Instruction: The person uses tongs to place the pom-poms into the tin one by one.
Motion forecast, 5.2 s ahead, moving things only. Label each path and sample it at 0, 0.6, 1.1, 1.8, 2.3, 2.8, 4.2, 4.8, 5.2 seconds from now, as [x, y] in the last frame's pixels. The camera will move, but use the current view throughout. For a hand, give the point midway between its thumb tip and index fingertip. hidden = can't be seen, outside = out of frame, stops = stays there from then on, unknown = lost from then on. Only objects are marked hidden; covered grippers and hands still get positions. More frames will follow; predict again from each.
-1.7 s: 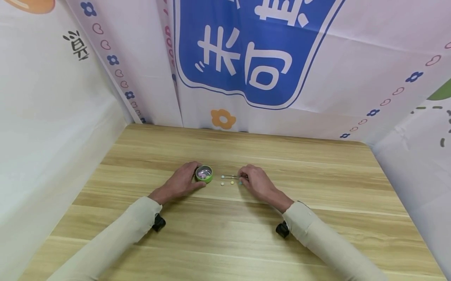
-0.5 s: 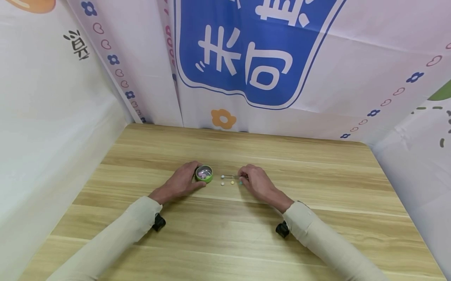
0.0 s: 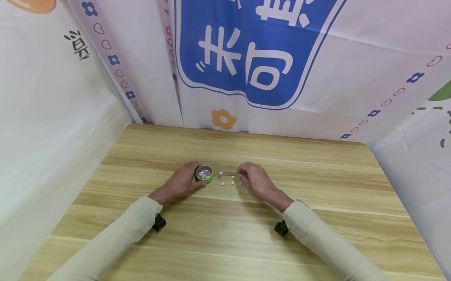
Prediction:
metal tweezers: [232, 174] [229, 173] [225, 172] [222, 174] [222, 173] [225, 174] [243, 175] stops
light blue pom-pom: [221, 173] [217, 172] [213, 172] [211, 173] hidden hidden hidden hidden hidden
right hand: [231, 175] [228, 174] [225, 173] [222, 174] [223, 175] [227, 175] [241, 176] stops

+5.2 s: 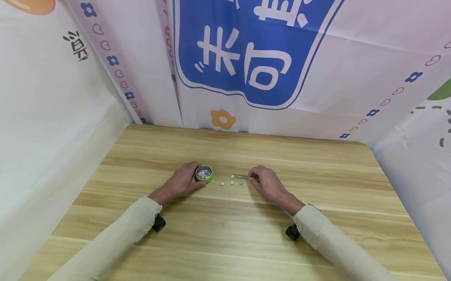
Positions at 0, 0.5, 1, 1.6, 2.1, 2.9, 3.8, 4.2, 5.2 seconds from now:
metal tweezers: [243, 177] [243, 177] [242, 178] [240, 176] [235, 174] [225, 173] [221, 176] [220, 176] [223, 174]
pale yellow pom-pom: [233, 176] [233, 176] [231, 178] [229, 175] [224, 173] [214, 172] [209, 174] [209, 175] hidden
right hand: [243, 178] [242, 178] [241, 179] [239, 177] [234, 175] [225, 175] [220, 176] [219, 177] [223, 175]

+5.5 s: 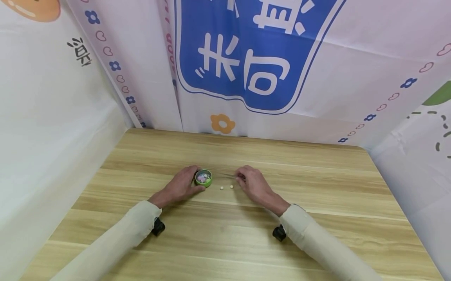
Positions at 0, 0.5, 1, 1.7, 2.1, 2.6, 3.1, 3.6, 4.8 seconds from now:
metal tweezers: [230, 176] [239, 177] [244, 179] [249, 180] [250, 181] [250, 182] [247, 180] hidden [227, 177]
pale mint pom-pom: [239, 180] [239, 180] [239, 180] [239, 180] [239, 180] [239, 180] [237, 178] hidden [216, 176]
right hand: [229, 178] [237, 179] [243, 181] [248, 182] stops

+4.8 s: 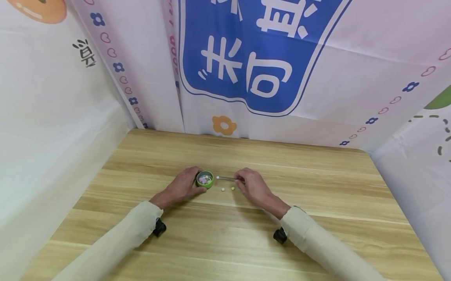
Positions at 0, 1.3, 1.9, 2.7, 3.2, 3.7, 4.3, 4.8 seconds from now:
metal tweezers: [229, 179] [222, 180] [224, 180] [235, 182] [235, 185] [236, 187] [236, 189] [233, 193]
right hand: [228, 180] [222, 181] [225, 181] [234, 184] [234, 186] [237, 189] [237, 191] [235, 194]

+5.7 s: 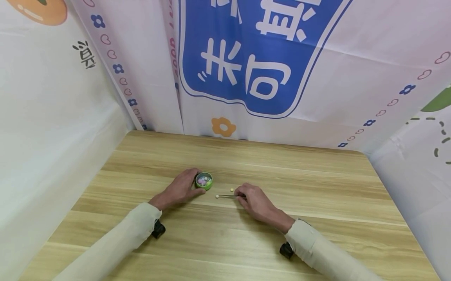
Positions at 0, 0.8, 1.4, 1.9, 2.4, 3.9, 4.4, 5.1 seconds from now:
metal tweezers: [229, 196] [231, 190] [226, 185] [222, 183] [223, 183] [238, 188] [241, 190] [243, 190]
cream pom-pom: [217, 196] [218, 189] [213, 183] [209, 181] hidden hidden hidden hidden
right hand: [230, 197] [231, 191] [226, 186] [222, 185] [222, 185] [237, 190] [239, 191] [242, 192]

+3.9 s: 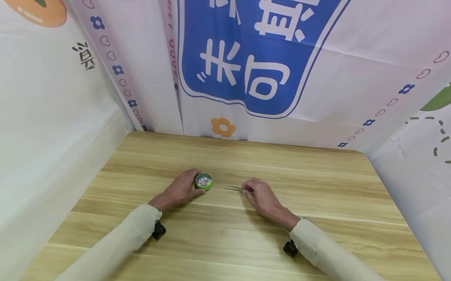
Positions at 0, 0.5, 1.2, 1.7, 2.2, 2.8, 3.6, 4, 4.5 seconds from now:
metal tweezers: [237, 188] [240, 190] [242, 191] [243, 191] [242, 190] [237, 186] [231, 183] [227, 182] [222, 182]
yellow pom-pom: [231, 190] [231, 190] [232, 190] [231, 191] [230, 190] [225, 185] [219, 182] [215, 181] [210, 180]
right hand: [237, 190] [239, 191] [242, 192] [242, 193] [241, 192] [236, 188] [230, 185] [225, 183] [220, 183]

